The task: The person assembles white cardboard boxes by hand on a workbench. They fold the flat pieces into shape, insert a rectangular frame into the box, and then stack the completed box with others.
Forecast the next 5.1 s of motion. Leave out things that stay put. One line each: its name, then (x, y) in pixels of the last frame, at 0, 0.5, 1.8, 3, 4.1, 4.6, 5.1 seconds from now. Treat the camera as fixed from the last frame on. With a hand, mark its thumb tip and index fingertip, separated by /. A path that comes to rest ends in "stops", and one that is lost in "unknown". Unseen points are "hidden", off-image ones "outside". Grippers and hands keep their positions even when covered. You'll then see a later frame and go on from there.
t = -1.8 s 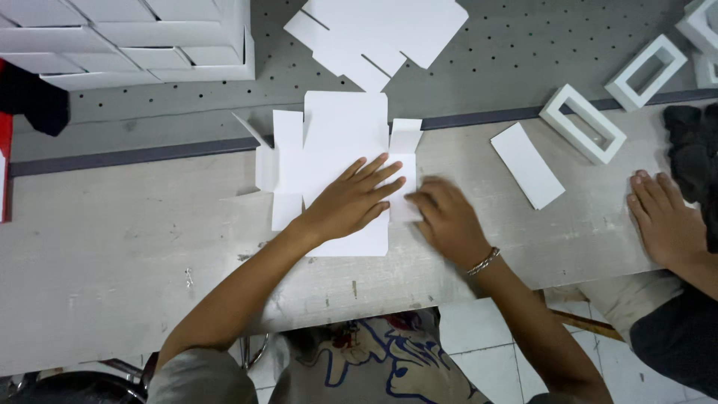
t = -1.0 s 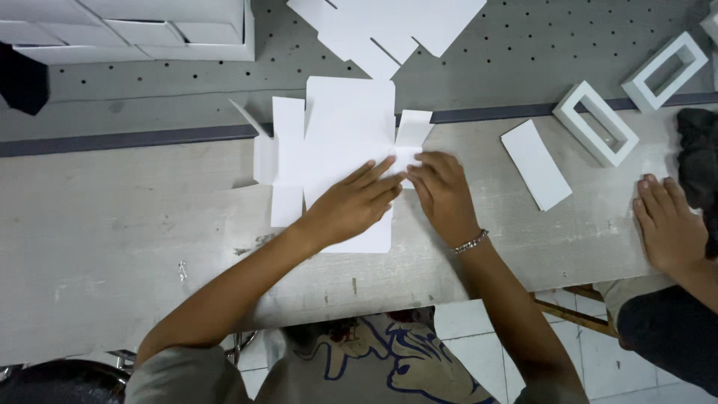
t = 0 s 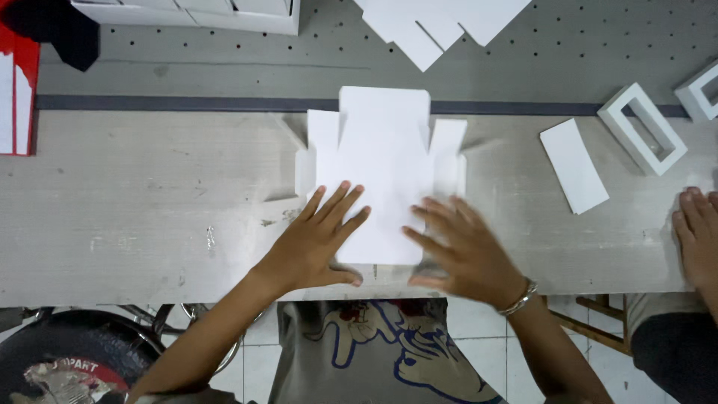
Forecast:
white cardboard box blank: (381, 180) (388, 197) (400, 203) (399, 161) (393, 157) (396, 157) (401, 151)
left hand: (361, 293)/(371, 212) (366, 294)/(376, 246) (343, 252)/(371, 231) (358, 198)/(369, 186) (396, 248)/(405, 171) (380, 186)/(387, 178) (365, 212)/(376, 198)
right hand: (406, 285)/(399, 232) (405, 267)/(398, 240) (453, 259)/(429, 227) (432, 197)/(425, 177) (384, 235)/(403, 170) (434, 185)/(432, 177) (424, 211)/(406, 196)

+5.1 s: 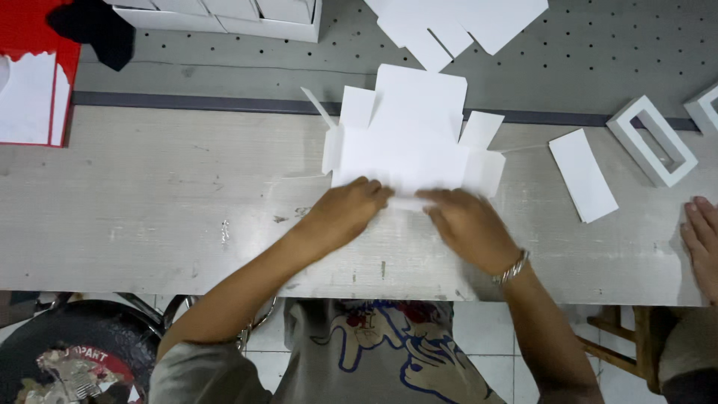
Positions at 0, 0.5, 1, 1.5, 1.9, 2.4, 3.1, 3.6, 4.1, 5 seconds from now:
white cardboard box blank: (412, 151) (401, 147) (400, 140) (401, 144) (395, 144) (395, 134) (395, 130) (375, 171) (428, 131) (389, 145)
left hand: (375, 210)/(386, 197) (393, 246)/(401, 188) (405, 246)/(413, 179) (384, 210)/(391, 182) (377, 197)/(379, 178) (374, 155)/(389, 134) (408, 181)/(400, 121) (360, 214)/(387, 200) (325, 186)/(350, 170) (359, 208)/(373, 175)
right hand: (433, 211)/(416, 196) (426, 212)/(418, 189) (404, 238)/(408, 182) (423, 215)/(427, 179) (418, 194)/(413, 171) (415, 151)/(413, 120) (379, 204)/(401, 115) (523, 110)/(505, 67) (517, 95)/(503, 99) (433, 233)/(440, 250)

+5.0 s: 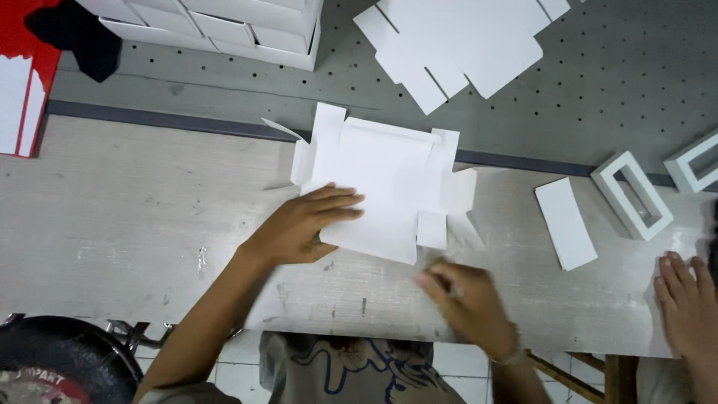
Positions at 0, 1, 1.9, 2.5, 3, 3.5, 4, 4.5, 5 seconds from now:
white cardboard box blank: (381, 185) (384, 166) (381, 169) (380, 160) (377, 162) (380, 161) (381, 159) (387, 160) (391, 168)
white rectangular card: (565, 223) (565, 223) (565, 223) (565, 223) (569, 216) (671, 79) outside stops
left hand: (346, 247)/(363, 213) (349, 188)/(334, 148) (377, 269)/(375, 186) (389, 259)/(388, 184) (385, 253)/(385, 185) (387, 253)/(387, 186) (370, 219)/(369, 172) (340, 200)/(347, 197) (349, 229)/(362, 212)
right hand: (419, 276)/(425, 293) (414, 204)/(420, 181) (377, 253)/(396, 196) (446, 220)/(444, 203) (554, 235)/(596, 221) (686, 107)/(689, 95) (436, 188)/(439, 160) (409, 194)/(426, 165) (404, 241)/(398, 213)

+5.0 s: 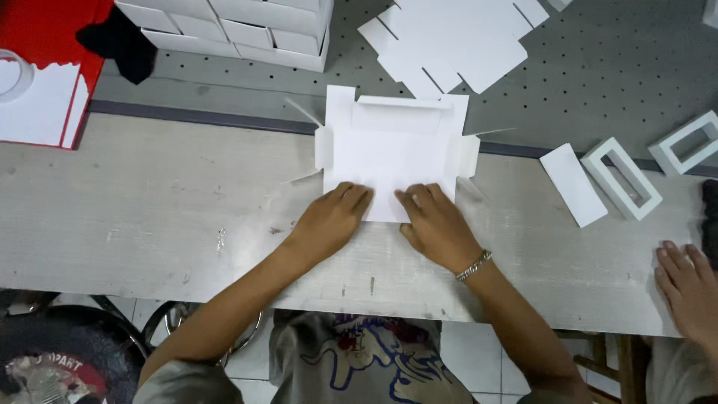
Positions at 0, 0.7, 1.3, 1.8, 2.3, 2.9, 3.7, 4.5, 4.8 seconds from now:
white cardboard box blank: (393, 157) (394, 140) (393, 143) (390, 142) (394, 150) (391, 148) (384, 170) (394, 171) (394, 182)
left hand: (355, 214)/(367, 198) (365, 188)/(383, 174) (387, 253)/(387, 179) (373, 191)/(378, 173) (368, 172)/(378, 157) (371, 177)/(377, 163) (367, 199)/(378, 184) (321, 200)/(313, 166) (338, 251)/(342, 213)
right hand: (406, 225)/(401, 199) (403, 186)/(402, 178) (391, 236)/(399, 185) (404, 196)/(400, 169) (410, 178)/(399, 155) (405, 176)/(401, 172) (404, 256)/(400, 205) (438, 224)/(432, 206) (418, 272)/(430, 226)

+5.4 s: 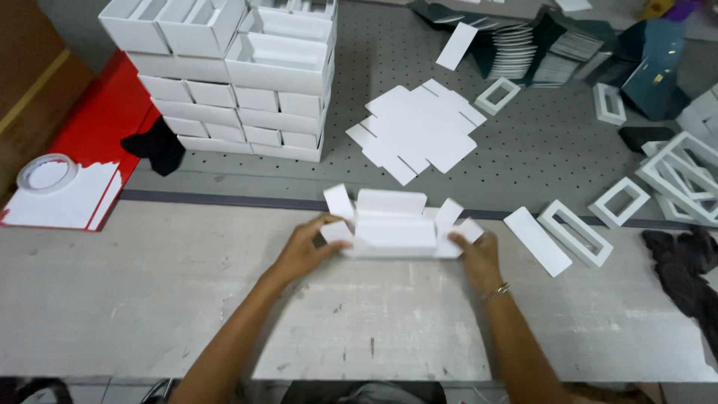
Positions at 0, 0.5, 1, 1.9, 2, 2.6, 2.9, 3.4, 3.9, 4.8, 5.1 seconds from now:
white cardboard box blank: (395, 228) (392, 226) (389, 230) (394, 237) (395, 237) (397, 240) (398, 240) (397, 243) (398, 238) (399, 230) (400, 229)
left hand: (348, 245)/(348, 225) (334, 235)/(345, 240) (336, 236)/(346, 232) (365, 256)/(368, 242) (368, 257)/(372, 254) (376, 264)/(369, 265) (378, 264)/(372, 265) (374, 260)/(380, 266) (362, 260)/(379, 259) (361, 260)/(370, 238) (361, 262)/(369, 235)
right hand: (439, 234)/(454, 236) (443, 232)/(443, 242) (426, 248)/(418, 241) (402, 277)/(405, 261) (400, 284)/(404, 273) (402, 272)/(409, 274) (400, 266)/(401, 259) (403, 268)/(399, 268) (416, 288)/(408, 268) (425, 269)/(439, 250) (422, 266)/(421, 254)

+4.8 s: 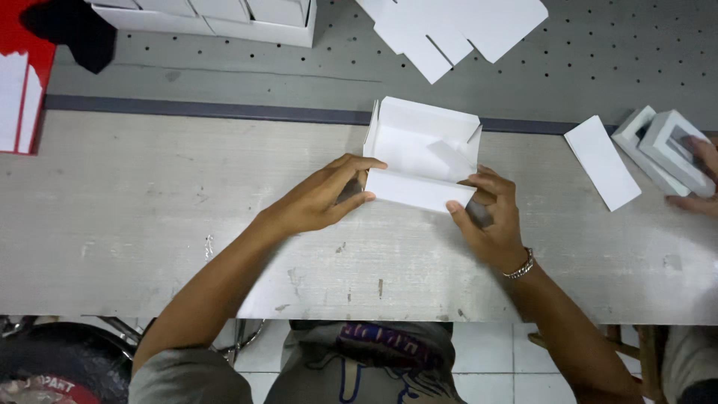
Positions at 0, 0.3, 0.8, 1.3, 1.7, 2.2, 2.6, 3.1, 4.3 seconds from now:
white cardboard box blank: (422, 155) (424, 154) (423, 157) (421, 156) (420, 161) (428, 170) (425, 171) (419, 157) (390, 189)
left hand: (369, 197)/(382, 167) (369, 200)/(381, 165) (373, 198)/(382, 190) (388, 201)/(382, 195) (382, 217)/(375, 201) (390, 225)/(379, 218) (396, 232)/(390, 210) (389, 214)/(395, 201) (399, 269)/(396, 261)
right hand: (452, 204)/(474, 182) (448, 201)/(450, 188) (432, 213)/(436, 199) (422, 210)/(435, 207) (430, 211)/(443, 206) (400, 222)/(403, 210) (398, 218)/(406, 213) (422, 215)/(421, 212) (423, 244)/(411, 232)

